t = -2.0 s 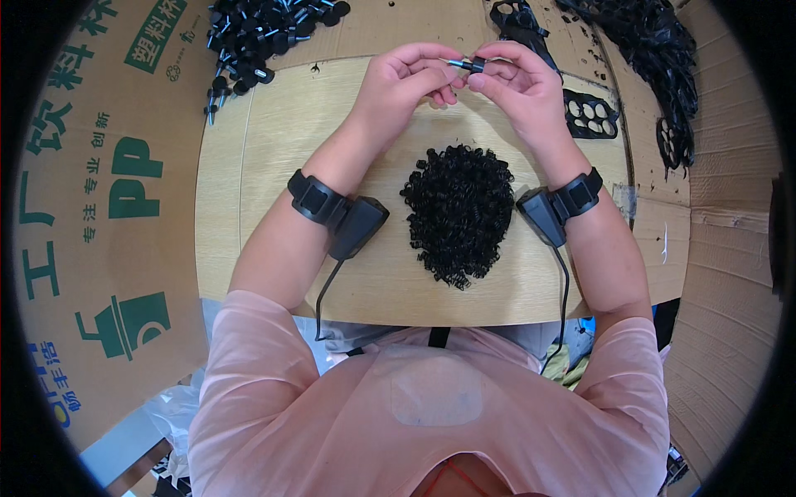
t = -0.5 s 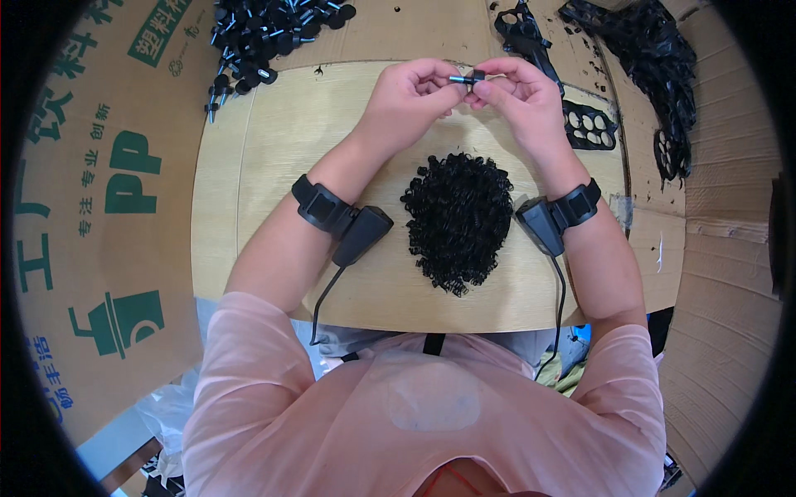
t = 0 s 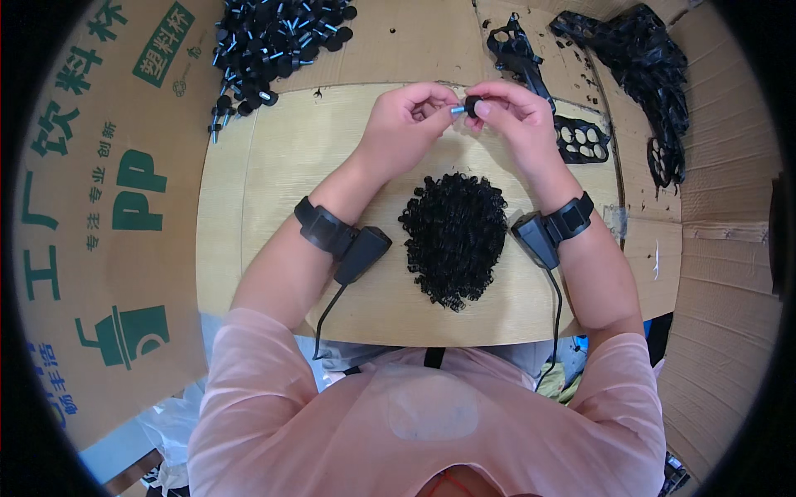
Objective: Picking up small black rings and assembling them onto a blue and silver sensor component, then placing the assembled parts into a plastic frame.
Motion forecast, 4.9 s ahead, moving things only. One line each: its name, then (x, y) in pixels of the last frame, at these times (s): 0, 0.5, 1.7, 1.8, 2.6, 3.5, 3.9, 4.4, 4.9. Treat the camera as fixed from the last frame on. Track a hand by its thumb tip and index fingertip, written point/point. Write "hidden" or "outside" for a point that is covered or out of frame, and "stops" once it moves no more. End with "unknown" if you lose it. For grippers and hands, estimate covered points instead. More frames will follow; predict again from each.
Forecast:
black knob with threaded metal stud: (469, 107) (469, 104) (496, 170) (503, 164) (605, 255) (602, 301) (503, 361) (501, 340) (535, 323)
left hand: (455, 110)/(459, 105) (446, 115)/(446, 113) (407, 75)/(408, 73) (407, 75)/(407, 73) (408, 76)/(408, 71) (384, 351)/(404, 324) (476, 370)/(479, 358) (482, 344)/(482, 337) (448, 287)/(441, 284)
right hand: (477, 107)/(469, 95) (472, 116)/(473, 94) (513, 173)/(509, 153) (518, 171)/(515, 151) (606, 260)/(610, 244) (585, 317)/(617, 292) (492, 375)/(526, 350) (487, 352)/(520, 343) (555, 334)/(545, 323)

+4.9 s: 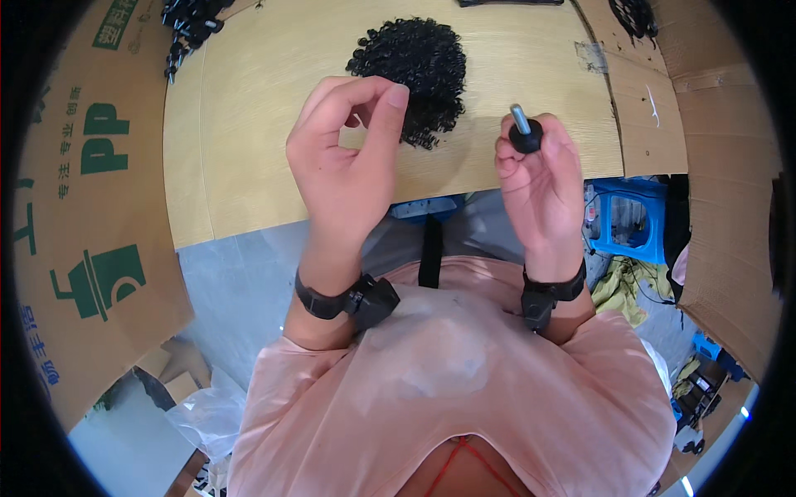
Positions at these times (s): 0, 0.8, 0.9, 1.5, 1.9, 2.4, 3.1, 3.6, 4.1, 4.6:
black knob with threaded metal stud: (524, 132) (526, 132) (514, 137) (467, 217) (290, 43) hidden hidden hidden hidden hidden
left hand: (400, 95)/(391, 94) (408, 63)/(404, 37) (401, 79)/(395, 51) (461, 227)/(441, 234) (290, 151)/(312, 138) (370, 161)/(371, 161) (408, 178)/(403, 178) outside outside (468, 12)/outside
right hand: (553, 140)/(536, 131) (543, 142)/(536, 122) (526, 147)/(525, 125) (475, 229)/(475, 204) (533, 177)/(531, 164) (504, 177)/(509, 168) outside outside outside outside

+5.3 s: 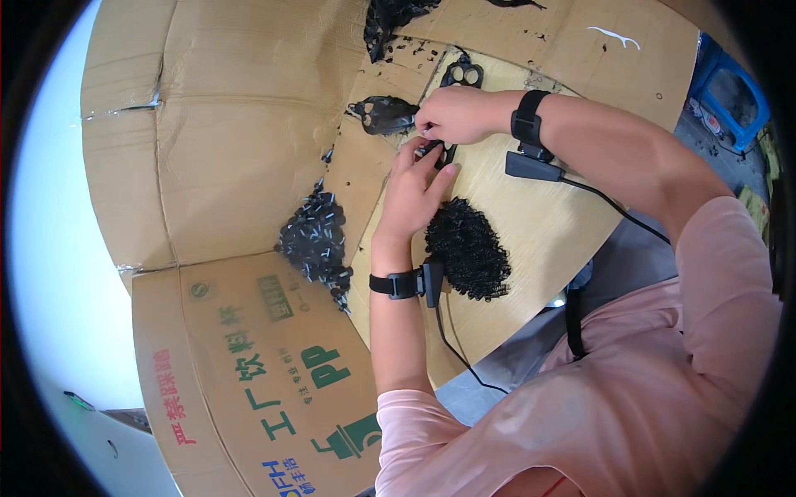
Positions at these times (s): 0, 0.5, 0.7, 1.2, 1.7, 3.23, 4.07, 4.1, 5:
black knob with threaded metal stud: (425, 148) (423, 145) (426, 145) (418, 158) (377, 168) (389, 187) (395, 187) stops
left hand: (451, 170)/(438, 149) (445, 163)/(437, 146) (436, 162)/(434, 146) (424, 161)/(419, 148) (380, 171)/(372, 157) (396, 192)/(394, 179) stops
right hand: (432, 134)/(433, 132) (431, 131)/(436, 131) (430, 128)/(435, 128) (428, 126)/(433, 125) (427, 125)/(430, 126) (410, 180)/(389, 171) (416, 182)/(399, 169) stops

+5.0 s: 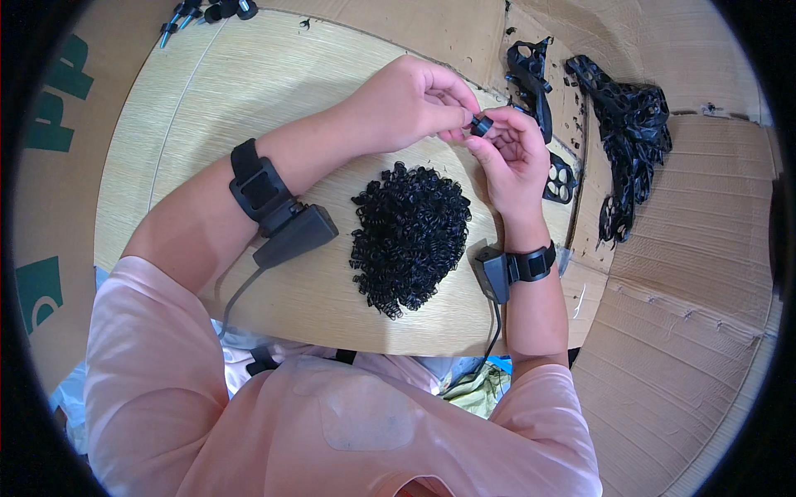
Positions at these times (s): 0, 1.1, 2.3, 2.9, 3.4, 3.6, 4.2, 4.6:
black knob with threaded metal stud: (479, 124) (475, 125) (491, 121) (495, 128) (493, 129) (493, 130) (491, 134) (489, 138)
left hand: (470, 117)/(475, 112) (465, 132)/(466, 120) (467, 135)/(478, 113) (483, 130)/(474, 129) (478, 141)/(477, 132) (477, 140)/(477, 132) (473, 142)/(475, 132) (470, 132)/(473, 128)
right hand: (466, 140)/(484, 111) (466, 140)/(480, 116) (487, 133)/(493, 111) (488, 139)/(498, 114) (492, 140)/(499, 116) (490, 140)/(500, 116) (491, 144)/(497, 119) (498, 143)/(493, 123)

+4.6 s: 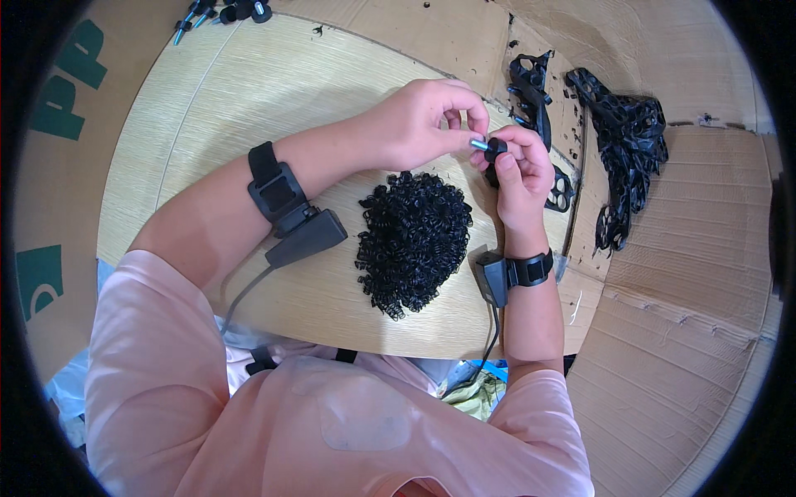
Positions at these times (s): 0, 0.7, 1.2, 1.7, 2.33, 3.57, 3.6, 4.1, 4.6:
black knob with threaded metal stud: (491, 148) (490, 153) (495, 137) (509, 129) (488, 134) (493, 136) (492, 136) (498, 139) (490, 132)
left hand: (473, 142)/(476, 138) (478, 144)/(478, 137) (484, 140)/(487, 135) (471, 148)/(481, 156) (476, 132)/(476, 139) (471, 144)/(475, 142) (470, 145)/(473, 143) (469, 144)/(470, 143) (473, 140)/(477, 130)
right hand: (499, 152)/(495, 134) (487, 158)/(490, 140) (485, 146)/(495, 127) (494, 146)/(521, 119) (476, 151)/(499, 125) (485, 152)/(502, 124) (485, 151)/(501, 124) (501, 149)/(503, 127) (489, 146)/(498, 124)

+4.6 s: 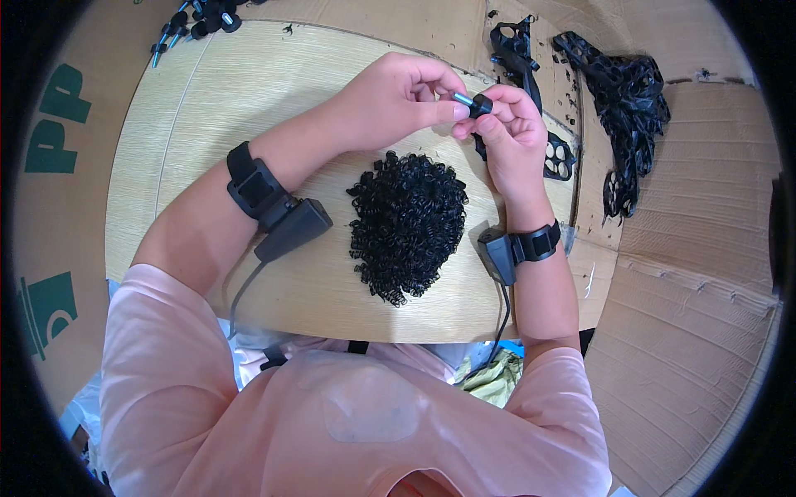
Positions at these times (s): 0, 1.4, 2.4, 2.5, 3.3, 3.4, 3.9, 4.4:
black knob with threaded metal stud: (475, 104) (471, 107) (473, 106) (489, 89) (521, 88) (534, 87) (508, 108) (546, 97)
thin black rubber strand: hidden hidden (464, 92) (471, 86) (478, 75) (483, 77) (467, 68) (478, 61)
left hand: (457, 114)/(462, 104) (456, 110)/(454, 105) (450, 88)/(450, 82) (451, 90)/(451, 85) (440, 65)/(437, 64) (440, 67)/(437, 66) (427, 38)/(421, 38) (426, 39)/(421, 37)
right hand: (475, 118)/(482, 95) (462, 120)/(471, 95) (468, 118)/(477, 94) (478, 104)/(491, 85) (509, 98)/(523, 84) (530, 94)/(543, 82) (513, 112)/(514, 95) (563, 104)/(550, 86)

